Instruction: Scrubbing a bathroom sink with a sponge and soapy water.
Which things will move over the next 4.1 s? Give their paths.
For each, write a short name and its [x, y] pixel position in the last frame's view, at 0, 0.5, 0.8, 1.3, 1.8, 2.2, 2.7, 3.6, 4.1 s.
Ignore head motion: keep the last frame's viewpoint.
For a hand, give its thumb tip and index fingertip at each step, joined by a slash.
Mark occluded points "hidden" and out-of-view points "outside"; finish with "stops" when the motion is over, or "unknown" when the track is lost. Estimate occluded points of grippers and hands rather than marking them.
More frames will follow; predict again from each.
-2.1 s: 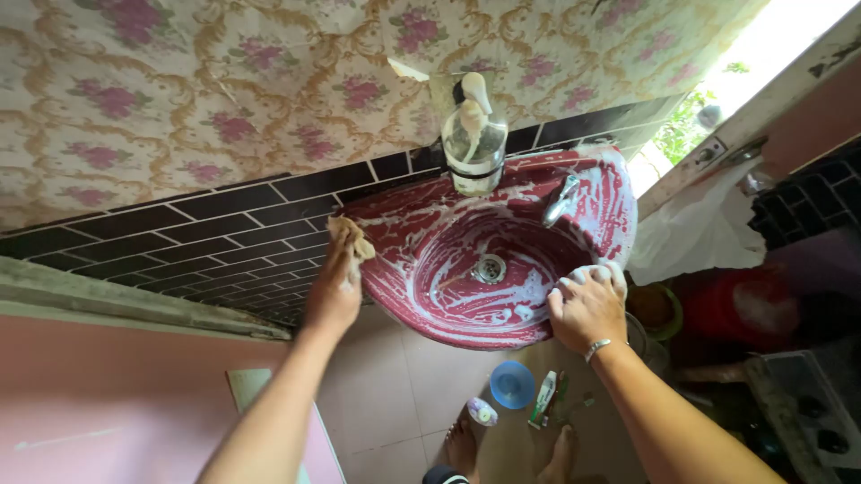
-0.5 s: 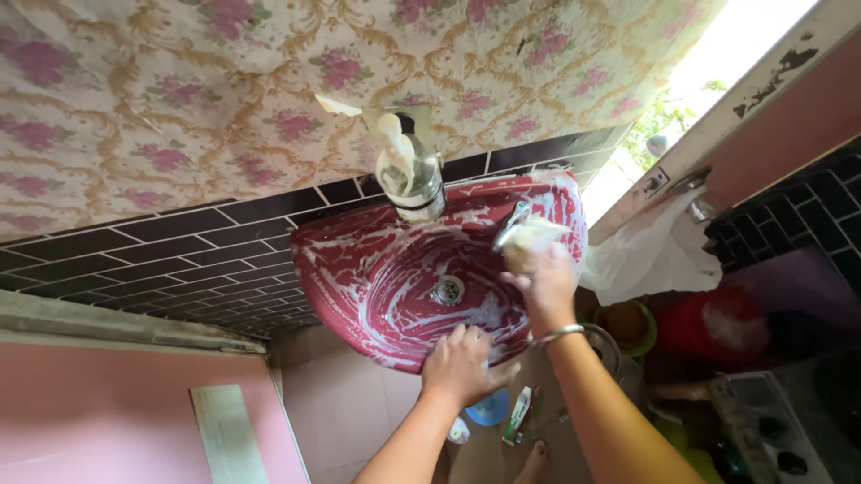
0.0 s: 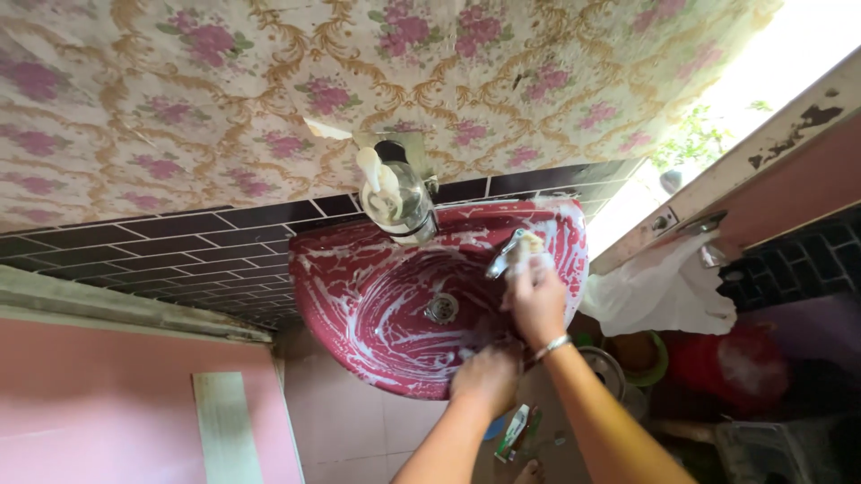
soapy yellowish sponge: [526, 247] [512, 250] [514, 204] [551, 230] [575, 208] [550, 288] [543, 270] [547, 278] [553, 279]
left hand: [508, 383]/[509, 358] [531, 355]/[528, 324] [539, 351]/[533, 315] [544, 346]/[534, 313] [550, 347]/[536, 318] [545, 342]/[540, 329] [549, 344]/[539, 325] [549, 346]/[534, 319] [547, 346]/[536, 328]
right hand: [519, 264]/[517, 265] [513, 264]/[511, 249] [533, 237]/[522, 198] [550, 239]/[550, 239] [580, 208]/[574, 199] [555, 293]/[551, 282] [550, 283]/[545, 258] [551, 294]/[548, 271] [557, 297]/[545, 288]

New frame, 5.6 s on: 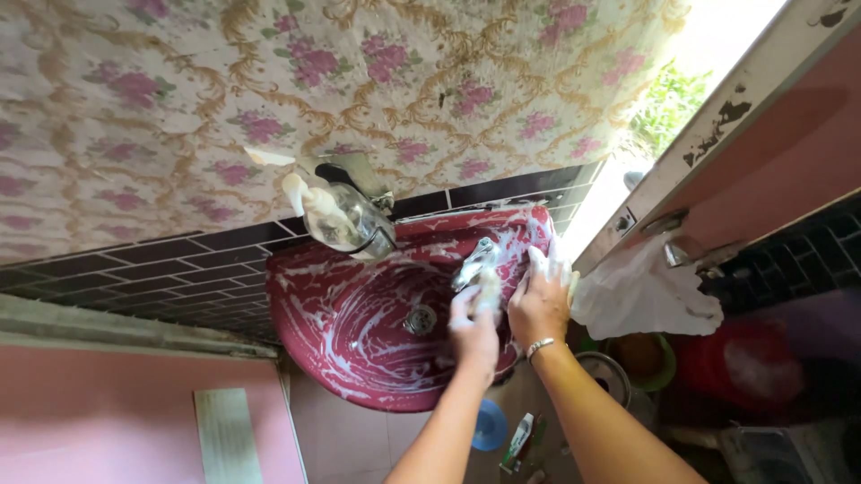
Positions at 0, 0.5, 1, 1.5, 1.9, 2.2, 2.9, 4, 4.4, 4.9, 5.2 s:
soapy yellowish sponge: [486, 285] [471, 236] [434, 246] [456, 240] [470, 238] [476, 240] [468, 227] [512, 261] [504, 343] [469, 379] [494, 364]
left hand: [487, 304]/[478, 292] [455, 244]/[474, 239] [422, 268]/[434, 248] [460, 240]/[456, 235] [457, 248]/[454, 231] [463, 237]/[461, 232] [438, 226]/[444, 224] [467, 340]/[454, 314] [455, 416]/[430, 395] [443, 394]/[440, 392] [401, 399]/[399, 398]
right hand: [527, 277]/[533, 251] [533, 262]/[536, 242] [528, 259]/[532, 244] [526, 259]/[530, 244] [526, 260]/[533, 245] [523, 263]/[531, 240] [502, 274]/[483, 226] [504, 284]/[500, 263] [482, 361]/[482, 351] [447, 393]/[448, 380] [476, 369]/[481, 363]

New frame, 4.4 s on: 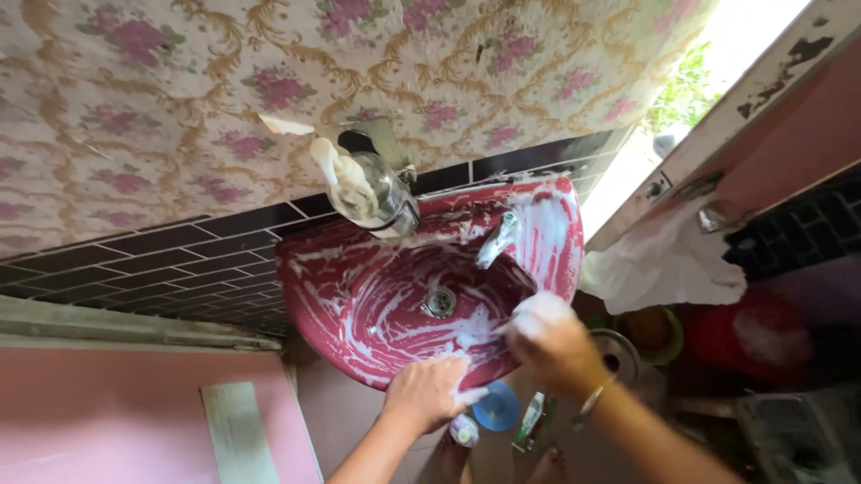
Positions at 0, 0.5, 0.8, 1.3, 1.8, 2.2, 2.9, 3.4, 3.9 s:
soapy yellowish sponge: [535, 315] [501, 352] [528, 336] [436, 366] [479, 376] [410, 359] [360, 338] hidden hidden
left hand: [485, 391]/[457, 372] [472, 370]/[467, 368] [428, 378]/[425, 377] [441, 369]/[438, 336] [472, 365]/[467, 373] [417, 344]/[408, 351] [383, 353]/[386, 334] [312, 280]/[279, 252] [323, 300]/[284, 282]
right hand: [513, 334]/[513, 324] [479, 368]/[480, 355] [509, 343]/[514, 335] [444, 395]/[444, 376] [491, 335]/[499, 344] [484, 341]/[494, 346] stops

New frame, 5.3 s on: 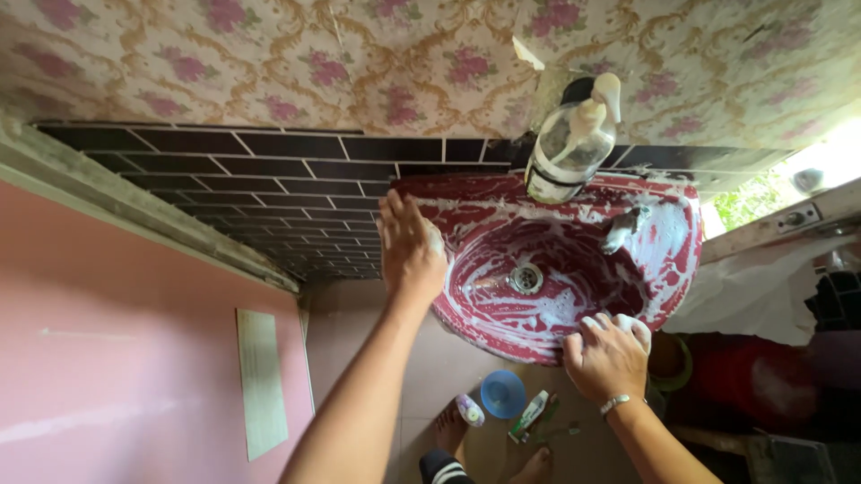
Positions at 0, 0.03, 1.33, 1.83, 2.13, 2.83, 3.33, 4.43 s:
soapy yellowish sponge: hidden hidden hidden hidden [412, 237] [409, 231] [536, 227] [468, 249]
left hand: [434, 230]/[404, 197] [436, 232]/[401, 199] [434, 255]/[394, 241] [426, 226]/[393, 204] [450, 264]/[414, 235] [424, 276]/[420, 258] [453, 278]/[400, 245] [460, 261]/[389, 238]
right hand: [578, 335]/[585, 340] [578, 335]/[585, 340] [577, 340]/[584, 341] [575, 342]/[582, 339] [575, 340]/[583, 339] [433, 269]/[415, 242] [540, 234]/[538, 216] [483, 247]/[489, 243]

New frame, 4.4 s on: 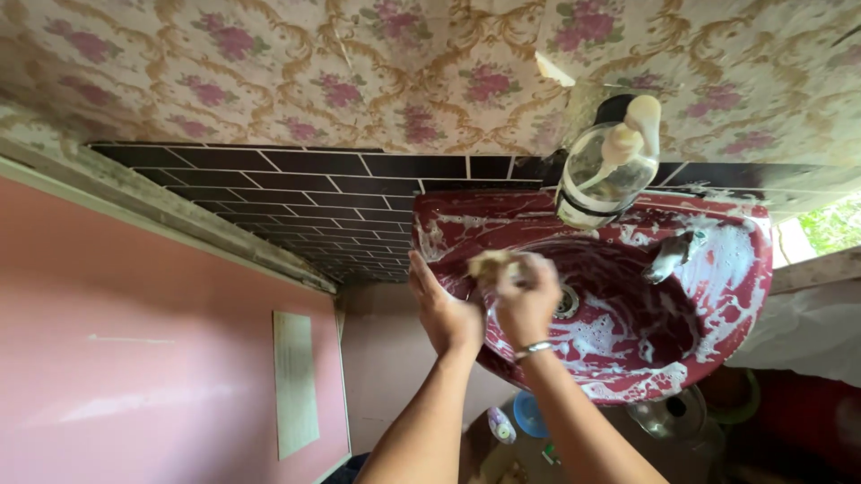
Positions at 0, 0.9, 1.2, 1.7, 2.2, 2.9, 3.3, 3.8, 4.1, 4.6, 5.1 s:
soapy yellowish sponge: [490, 266] [513, 237] [543, 220] [542, 198] [525, 222] [447, 232] [477, 323] [501, 356] [630, 377] [658, 368] [692, 352]
left hand: [480, 280]/[407, 253] [478, 279]/[410, 242] [478, 279]/[410, 241] [475, 285]/[412, 236] [486, 281]/[408, 231] [448, 255]/[437, 223] [475, 337]/[476, 313] [493, 353]/[486, 356] [498, 356]/[480, 357] [566, 398]/[558, 394] [583, 395]/[583, 385]
right hand: [506, 265]/[513, 260] [514, 256]/[494, 235] [552, 237]/[540, 221] [528, 214]/[537, 187] [525, 229]/[532, 211] [440, 248]/[442, 241] [480, 340]/[484, 331] [503, 363]/[517, 374] [578, 378]/[591, 392] [620, 377]/[626, 372] [661, 367]/[662, 365]

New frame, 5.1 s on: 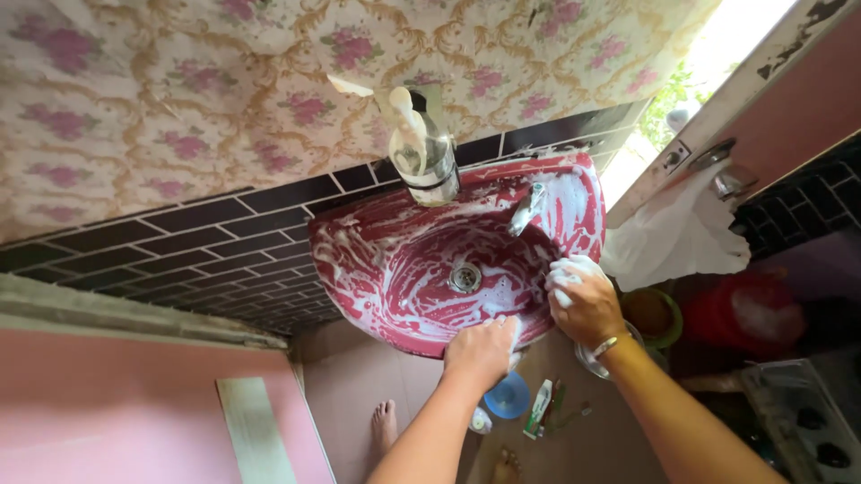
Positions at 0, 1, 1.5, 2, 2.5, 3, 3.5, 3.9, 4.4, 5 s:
soapy yellowish sponge: [566, 273] [575, 262] [577, 240] [581, 213] [573, 169] [583, 163] [578, 164] [571, 190] [571, 193] [589, 183]
left hand: [505, 344]/[504, 335] [546, 313]/[546, 295] [557, 293]/[542, 288] [579, 287]/[546, 255] [581, 288]/[542, 256] [582, 293]/[546, 253] [568, 292]/[539, 247] [571, 288]/[541, 255] [511, 365]/[480, 343] [552, 339]/[519, 322]
right hand: [549, 295]/[547, 292] [565, 279]/[568, 254] [569, 251]/[566, 233] [576, 215]/[578, 216] [573, 182]/[588, 156] [584, 179]/[586, 168] [578, 188]/[581, 162] [569, 213]/[557, 204] [580, 224]/[573, 214] [588, 201]/[578, 182]

